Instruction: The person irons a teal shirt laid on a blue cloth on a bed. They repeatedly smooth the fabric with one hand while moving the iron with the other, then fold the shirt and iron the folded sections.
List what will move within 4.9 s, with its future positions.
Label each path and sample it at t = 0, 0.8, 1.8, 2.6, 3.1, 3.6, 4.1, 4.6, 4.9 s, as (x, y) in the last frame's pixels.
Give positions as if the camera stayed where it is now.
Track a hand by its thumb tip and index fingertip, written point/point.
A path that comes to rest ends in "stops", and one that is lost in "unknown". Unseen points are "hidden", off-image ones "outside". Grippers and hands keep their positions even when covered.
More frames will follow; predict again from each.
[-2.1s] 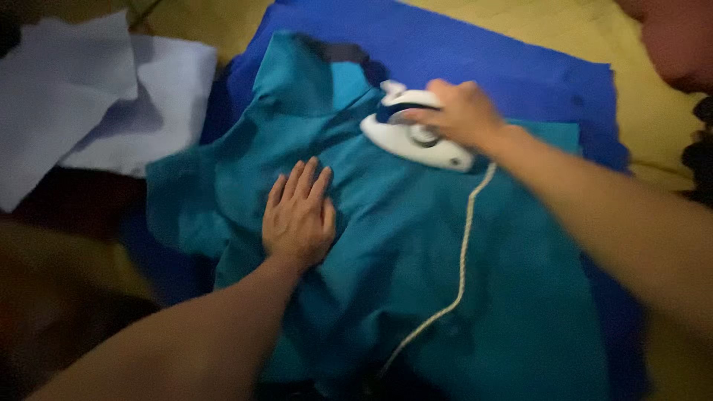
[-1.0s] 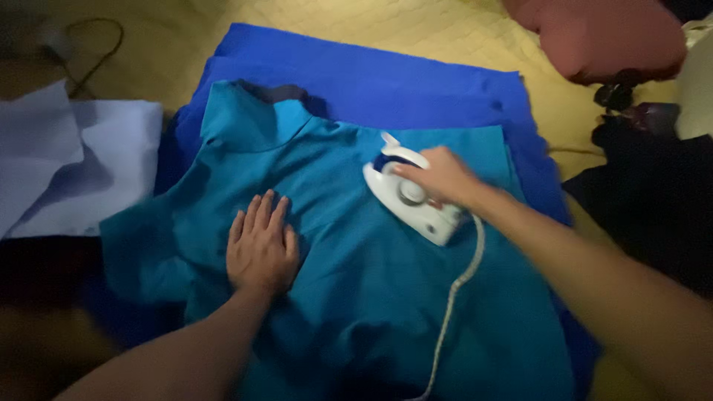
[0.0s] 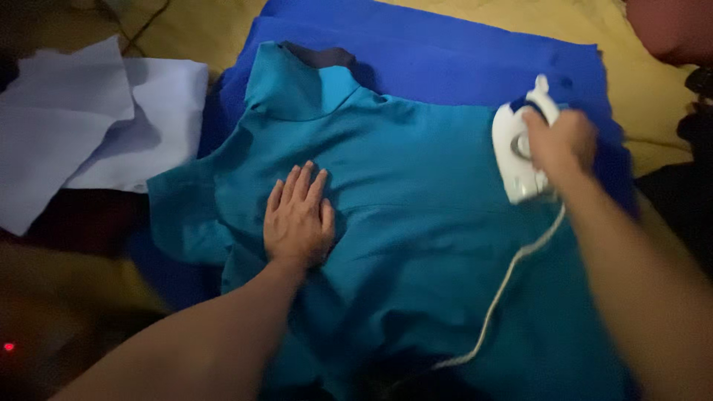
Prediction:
white corded iron: (524, 148) (567, 149) (535, 245) (457, 228) (489, 237) (590, 244) (460, 187) (378, 142) (406, 138)
left hand: (326, 201)/(319, 168) (323, 203)/(319, 170) (323, 203)/(317, 169) (323, 203)/(318, 171) (321, 204)/(315, 171) (321, 203)/(316, 171) (322, 203)/(315, 171) (327, 203)/(312, 174) (323, 203)/(310, 182)
right hand: (525, 115)/(539, 142) (570, 118)/(592, 140) (533, 219)/(540, 235) (459, 218)/(471, 211) (484, 227)/(499, 224) (583, 224)/(604, 233) (449, 174)/(467, 174) (359, 129)/(382, 120) (395, 127)/(409, 121)

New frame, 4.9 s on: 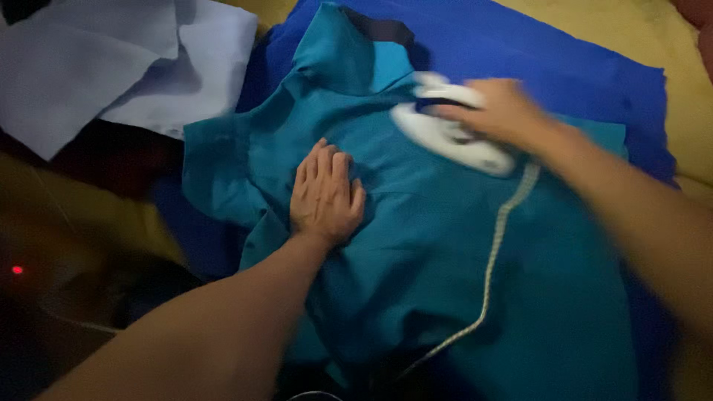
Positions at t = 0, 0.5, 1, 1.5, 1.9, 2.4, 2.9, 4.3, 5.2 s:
white corded iron: (452, 129) (451, 124) (537, 129) (523, 123) (489, 109) (607, 195) (691, 300) (545, 217) (461, 187)
teal shirt: (414, 221) (414, 221) (414, 221) (414, 221) (414, 221) (414, 221) (442, 214) (459, 268) (423, 254)
left hand: (357, 183)/(347, 158) (359, 183)/(350, 158) (359, 182)/(363, 147) (361, 184)/(366, 148) (358, 180)/(364, 145) (361, 182)/(365, 147) (519, 180)/(518, 145) (413, 157)/(427, 139) (338, 163)/(336, 128)
right hand: (444, 115)/(458, 112) (442, 114)/(459, 107) (527, 115)/(553, 113) (509, 104)/(531, 109) (473, 81)/(495, 89) (607, 158)/(619, 184) (703, 266)/(706, 296) (531, 191)/(548, 199) (451, 163)/(467, 167)

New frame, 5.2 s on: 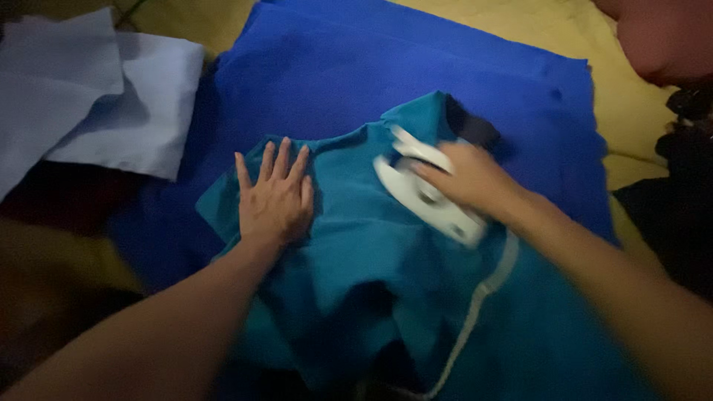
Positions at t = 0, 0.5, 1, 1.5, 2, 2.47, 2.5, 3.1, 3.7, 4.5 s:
white corded iron: (429, 192) (380, 148) (391, 163) (456, 204) (382, 169) (413, 174) (398, 166) (514, 231) (490, 245) (462, 151)
left hand: (306, 181)/(300, 147) (303, 177)/(299, 144) (303, 176)/(299, 142) (304, 175)/(296, 142) (301, 175)/(286, 139) (303, 175)/(289, 141) (303, 175)/(290, 141) (300, 173)/(288, 140) (344, 151)/(322, 118) (337, 190)/(306, 147)
right hand: (416, 169)/(433, 171) (361, 122)/(385, 128) (378, 135)/(398, 144) (441, 179)/(456, 187) (365, 143)/(385, 152) (403, 151)/(423, 159) (387, 141)/(410, 151) (502, 205)/(519, 214) (473, 224)/(491, 231) (464, 145)/(461, 130)

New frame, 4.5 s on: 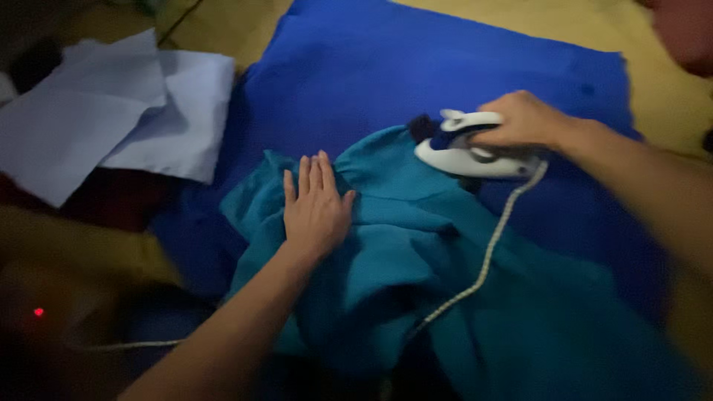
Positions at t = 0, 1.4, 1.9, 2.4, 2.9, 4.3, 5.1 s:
white corded iron: (474, 150) (413, 157) (455, 142) (535, 146) (448, 134) (429, 138) (424, 127)
left hand: (351, 193)/(320, 153) (324, 189)/(311, 146) stops
right hand: (475, 144)/(471, 129) (424, 143)/(414, 134) (445, 103)/(466, 120) (540, 114)/(550, 134) (446, 91)/(456, 115) (430, 93)/(441, 120) (423, 85)/(435, 111)

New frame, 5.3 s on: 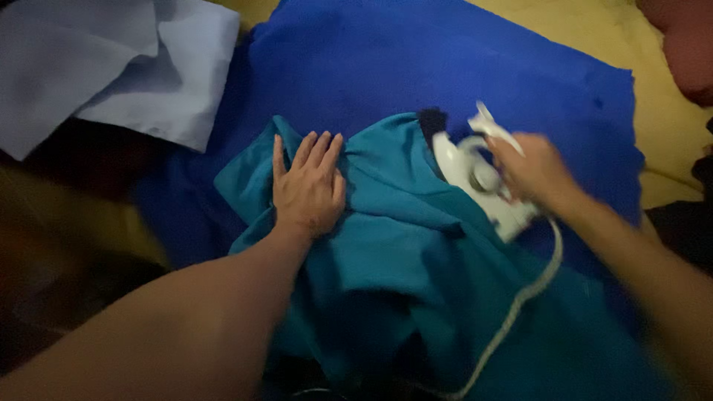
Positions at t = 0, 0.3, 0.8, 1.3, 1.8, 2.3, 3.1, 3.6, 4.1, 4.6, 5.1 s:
white corded iron: (483, 178) (462, 151) (482, 176) (472, 146) (471, 151) (465, 153) (422, 142) (429, 154) (438, 155) (459, 156) (451, 162)
left hand: (336, 173)/(334, 136) (334, 172)/(331, 135) (332, 168)/(324, 128) (333, 167)/(324, 128) (333, 170)/(322, 127) (337, 167)/(327, 126) (337, 166)/(325, 130) (337, 166)/(325, 132) stops
right hand: (492, 141)/(497, 165) (470, 113)/(481, 139) (478, 147)/(487, 156) (472, 136)/(468, 120) (475, 139)/(475, 125) (460, 146)/(463, 131) (433, 127)/(439, 117) (443, 139)/(437, 126) (448, 143)/(447, 128) (465, 146)/(464, 133) (453, 151)/(457, 137)

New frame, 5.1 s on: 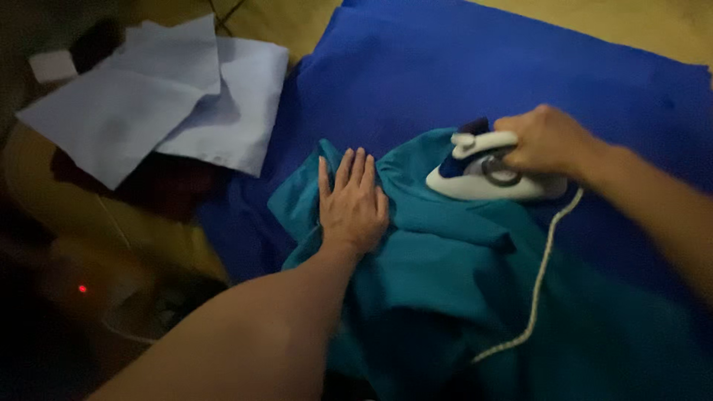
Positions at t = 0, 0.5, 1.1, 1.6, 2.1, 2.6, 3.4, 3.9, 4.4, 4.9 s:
white corded iron: (492, 172) (477, 183) (490, 183) (481, 175) (459, 172) (467, 176) (521, 173) (543, 195) (498, 145) (490, 133)
right hand: (495, 160)/(498, 146) (492, 170)/(490, 156) (501, 169)/(494, 155) (484, 168)/(485, 149) (472, 160)/(472, 147) (479, 166)/(480, 151) (519, 148)/(546, 153) (539, 166)/(557, 174) (496, 114)/(519, 126) (486, 101)/(506, 116)

